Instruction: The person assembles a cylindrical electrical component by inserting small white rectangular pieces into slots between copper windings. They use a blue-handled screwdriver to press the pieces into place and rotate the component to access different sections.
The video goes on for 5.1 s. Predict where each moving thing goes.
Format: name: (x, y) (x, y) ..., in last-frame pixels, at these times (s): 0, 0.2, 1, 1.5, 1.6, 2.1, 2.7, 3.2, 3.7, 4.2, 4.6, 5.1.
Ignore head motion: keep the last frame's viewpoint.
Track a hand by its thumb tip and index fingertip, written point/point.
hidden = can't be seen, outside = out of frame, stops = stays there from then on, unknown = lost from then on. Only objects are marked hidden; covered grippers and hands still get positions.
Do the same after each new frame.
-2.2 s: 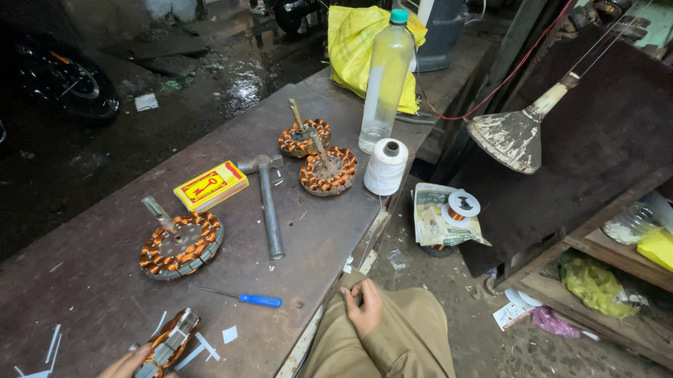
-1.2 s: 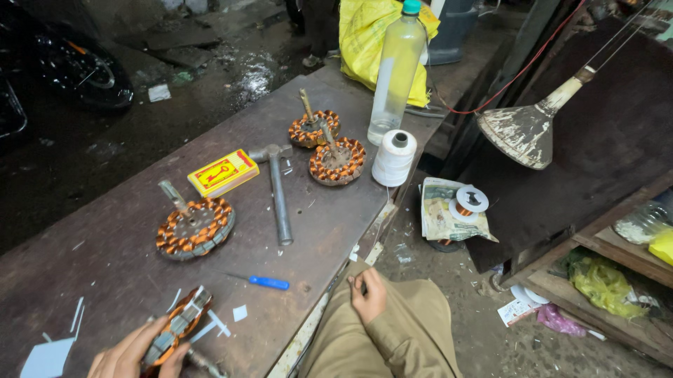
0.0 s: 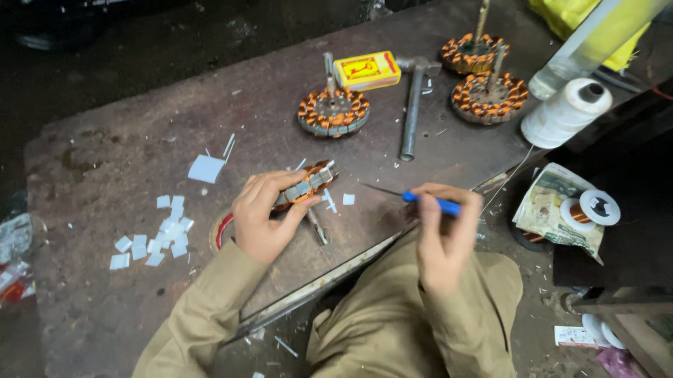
blue-handled screwdriver: (410, 197) (404, 210) (374, 204) (372, 222) (378, 215) (381, 173) stops
small white rectangular insulation piece: (348, 198) (348, 198) (348, 198) (348, 198) (348, 198) (348, 198) hidden hidden hidden hidden (329, 185) (321, 193)
right hand: (426, 200)/(434, 197) (432, 213)/(445, 204) (396, 203)/(405, 197) (392, 228)/(404, 225) (407, 225)/(414, 223) (378, 187)/(377, 179) (351, 205)/(354, 195) (351, 190)/(349, 181) (348, 188)/(339, 175) (348, 190)/(337, 177) (343, 187)/(340, 178) (336, 200)/(324, 186)

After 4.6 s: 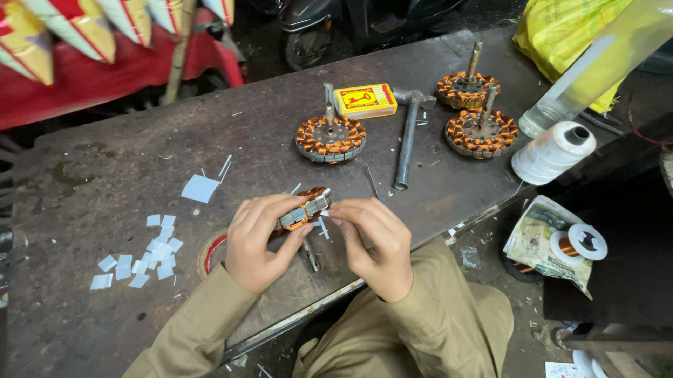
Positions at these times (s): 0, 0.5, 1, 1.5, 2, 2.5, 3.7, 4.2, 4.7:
small white rectangular insulation piece: (325, 213) (315, 220) (317, 224) (313, 222) (318, 224) (312, 222) stops
right hand: (340, 218)/(337, 209) (332, 231)/(321, 217) (342, 237)/(328, 226) (333, 252)/(321, 228) (334, 237)/(326, 226) (322, 243)/(318, 228) (318, 241)/(308, 230) (322, 239)/(312, 227) (313, 235)/(313, 233)

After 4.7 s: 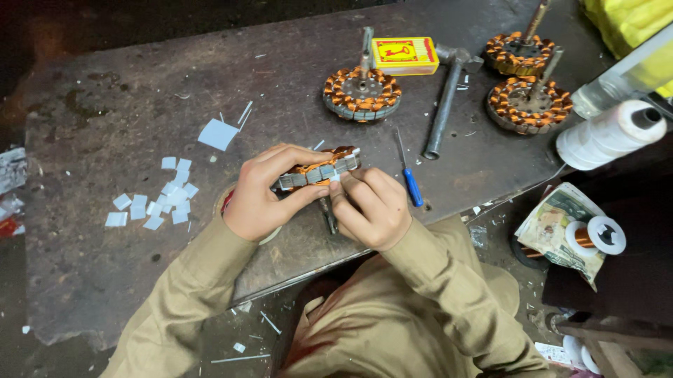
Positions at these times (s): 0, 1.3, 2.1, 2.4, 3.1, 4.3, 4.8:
copper-wound stator with metal shaft: (318, 172) (324, 170) (326, 172) (323, 173) (329, 174) (328, 168) (339, 169)
blue-handled screwdriver: (407, 171) (408, 171) (439, 212) (410, 206) (410, 184) (390, 212) hidden
left hand: (325, 191)/(322, 160) (333, 191)/(323, 158) (324, 187)/(318, 161) (325, 188)/(319, 160) (335, 198)/(328, 161) (333, 191)/(328, 163) (344, 189)/(341, 164)
right hand: (335, 191)/(336, 188) (389, 176)/(415, 156) (462, 220)/(474, 220) (429, 213)/(441, 208) (438, 177)/(448, 174) (408, 230)/(430, 229) unknown

